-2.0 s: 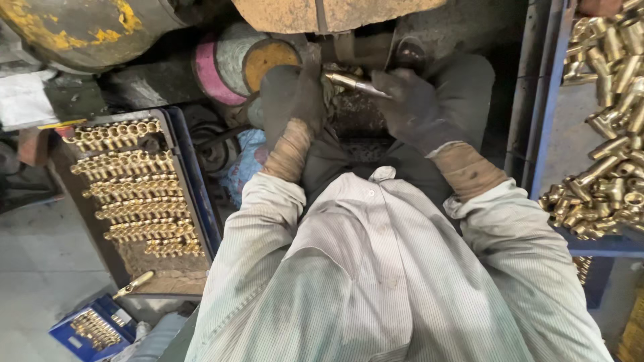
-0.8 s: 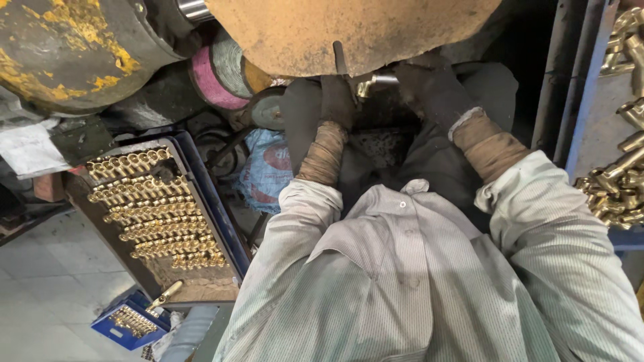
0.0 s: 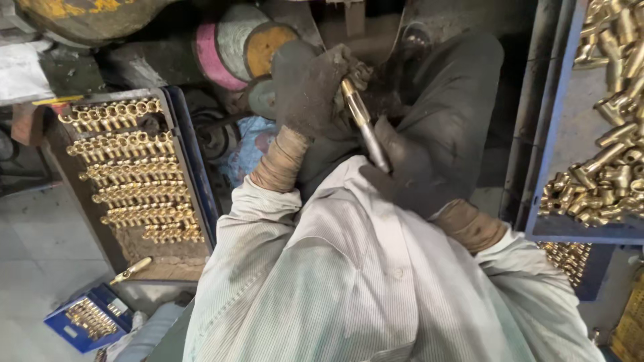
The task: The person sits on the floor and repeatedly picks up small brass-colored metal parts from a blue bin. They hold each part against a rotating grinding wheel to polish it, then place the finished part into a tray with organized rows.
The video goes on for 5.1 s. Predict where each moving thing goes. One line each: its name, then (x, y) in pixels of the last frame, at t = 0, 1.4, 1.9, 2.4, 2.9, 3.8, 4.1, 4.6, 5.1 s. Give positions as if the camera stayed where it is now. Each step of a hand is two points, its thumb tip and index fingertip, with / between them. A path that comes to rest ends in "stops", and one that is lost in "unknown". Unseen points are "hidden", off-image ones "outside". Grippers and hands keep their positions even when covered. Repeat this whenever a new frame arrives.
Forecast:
brass tee fitting: (352, 101) (334, 58) (341, 52) (346, 51) (327, 43) (342, 49) (345, 45) (347, 45) (324, 62)
steel holding rod: (374, 147) (366, 68) (361, 42) (371, 39) (361, 43) (377, 44) (368, 39) (368, 33) (349, 54)
dirty rag: (352, 70) (313, 43) hidden hidden hidden hidden hidden hidden (297, 52)
left hand: (337, 65)/(341, 62) (312, 56)/(312, 45) (331, 50)/(331, 35) (333, 45)/(333, 33) (308, 36)/(307, 22) (323, 37)/(327, 32) (329, 41)/(330, 32) (332, 46)/(327, 26) (306, 62)/(307, 54)
right hand: (366, 171)/(380, 116) (373, 84)/(369, 50) (374, 39)/(370, 35) (381, 23)/(380, 32) (369, 47)/(366, 30) (379, 38)/(376, 32) (382, 31)/(377, 27) (379, 22)/(376, 31) (365, 43)/(360, 49)

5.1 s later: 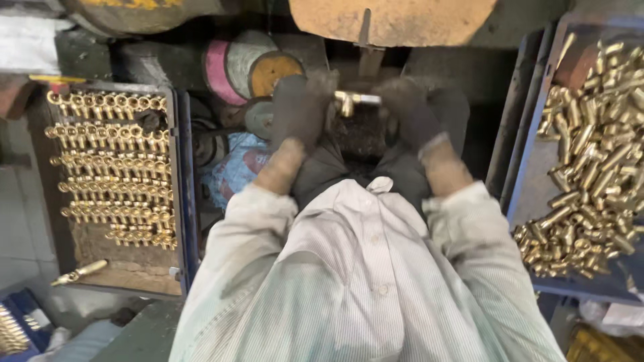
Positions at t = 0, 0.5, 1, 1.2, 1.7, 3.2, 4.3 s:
brass tee fitting: (346, 100) (284, 175) (110, 245) hidden hidden hidden hidden
steel holding rod: (370, 99) (307, 167) (288, 177) (304, 170) (342, 165) (542, 214) (583, 193)
dirty rag: (325, 85) (270, 188) hidden hidden hidden (290, 132) (385, 121)
left hand: (331, 96)/(332, 89) (267, 174)/(270, 169) (111, 255)/(102, 250) (80, 257)/(83, 255) (91, 238)/(95, 240) (291, 129)/(290, 123) (383, 127)/(389, 117)
right hand: (386, 94)/(380, 97) (321, 165)/(316, 162) (297, 171)/(297, 178) (314, 164)/(320, 178) (351, 160)/(354, 166) (513, 201)/(520, 196) (550, 188)/(555, 188)

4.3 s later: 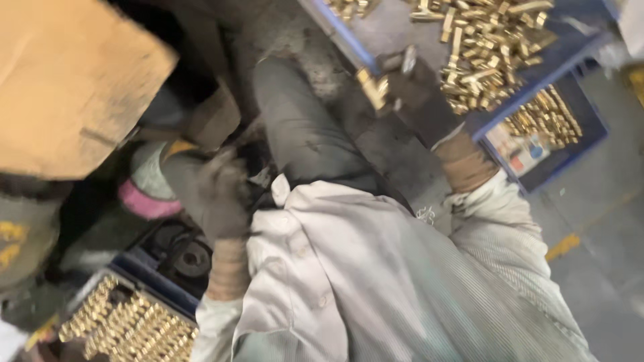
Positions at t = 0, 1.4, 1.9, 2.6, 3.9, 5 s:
brass tee fitting: (373, 88) (268, 190) (210, 221) (245, 206) (249, 195) (225, 165)
steel holding rod: (406, 68) (293, 185) (306, 184) (264, 188) (285, 180) (249, 139)
reddish-brown polishing compound bar: hidden hidden (284, 35) (284, 35) (284, 35) (293, 47)
dirty rag: (229, 166) hidden (214, 248) (260, 222) (231, 218) (226, 186)
left hand: (231, 172)/(231, 158) (253, 198)/(248, 190) (218, 237)/(198, 226) (236, 204)/(245, 194) (225, 207)/(207, 191) (206, 176)/(213, 166)
right hand: (383, 90)/(385, 86) (294, 198)/(291, 179) (303, 200)/(299, 187) (262, 208)/(248, 200) (283, 174)/(276, 164) (319, 24)/(313, 6)

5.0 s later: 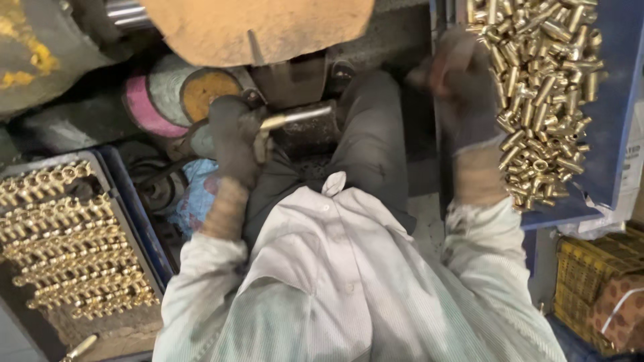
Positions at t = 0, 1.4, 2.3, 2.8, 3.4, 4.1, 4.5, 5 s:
brass tee fitting: (272, 124) (283, 91) (288, 142) (279, 115) (280, 110) (282, 110) (284, 111) (283, 120)
steel holding rod: (308, 115) (322, 79) (329, 137) (306, 104) (307, 103) (307, 102) (308, 98) (311, 94)
reddish-brown polishing compound bar: (440, 70) (299, 98) (474, 35) stops
dirty rag: (261, 143) hidden (271, 157) (259, 106) hidden hidden hidden hidden
left hand: (250, 123)/(259, 118) (271, 90)/(274, 87) (266, 154)/(265, 141) (253, 105)/(247, 89) (260, 96)/(258, 98) (266, 112)/(265, 100) (265, 109)/(262, 94) (266, 116)/(264, 105)
right hand: (454, 63)/(457, 46) (301, 110)/(299, 96) (381, 101)/(379, 88) (318, 104)/(314, 101) (320, 113)/(326, 106) (320, 107)/(317, 98) (320, 96)/(313, 90) (313, 117)/(311, 110)

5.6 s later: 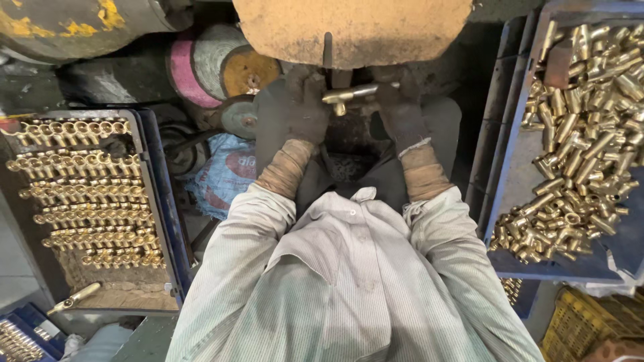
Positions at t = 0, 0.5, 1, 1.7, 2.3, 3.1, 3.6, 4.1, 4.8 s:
brass tee fitting: (338, 100) (336, 107) (324, 110) (329, 95) (330, 106) (332, 110) (329, 115) (334, 113) (366, 93)
steel holding rod: (372, 89) (370, 95) (369, 94) (368, 93) (362, 101) (354, 101) (363, 109) (376, 120) (380, 101)
left hand: (319, 87)/(317, 78) (317, 107)/(317, 86) (311, 106)/(313, 76) (313, 86)/(310, 84) (312, 94)/(312, 90) (313, 108)/(317, 91) (311, 118)/(307, 105) (317, 94)/(322, 86) (370, 96)/(351, 62)
right hand: (380, 89)/(390, 68) (375, 95)/(374, 92) (355, 116)/(357, 110) (369, 93)/(375, 78) (365, 97)/(367, 87) (366, 95)/(368, 95) (357, 108)/(361, 88) (380, 125)/(388, 102) (388, 104)/(381, 89)

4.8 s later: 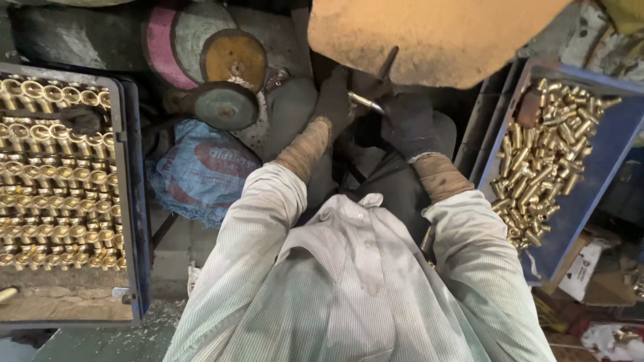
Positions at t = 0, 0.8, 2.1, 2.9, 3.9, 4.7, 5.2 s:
brass tee fitting: (359, 100) (356, 104) (350, 98) (355, 105) (352, 158) (352, 113) (353, 102)
steel holding rod: (378, 108) (379, 106) (367, 104) (377, 104) (361, 194) (371, 138) (371, 114)
dirty rag: hidden hidden hidden hidden (357, 116) (341, 80) hidden
left hand: (357, 104)/(343, 70) (345, 104)/(344, 93) (347, 88)/(341, 71) (349, 100)/(348, 92) (352, 115)/(361, 113) (344, 79)/(348, 88) (341, 88)/(341, 74)
right hand: (384, 111)/(381, 97) (385, 124)/(376, 120) (380, 109)/(381, 106) (380, 124)/(373, 108) (356, 226)/(351, 194) (366, 146)/(376, 121) (370, 117)/(372, 104)

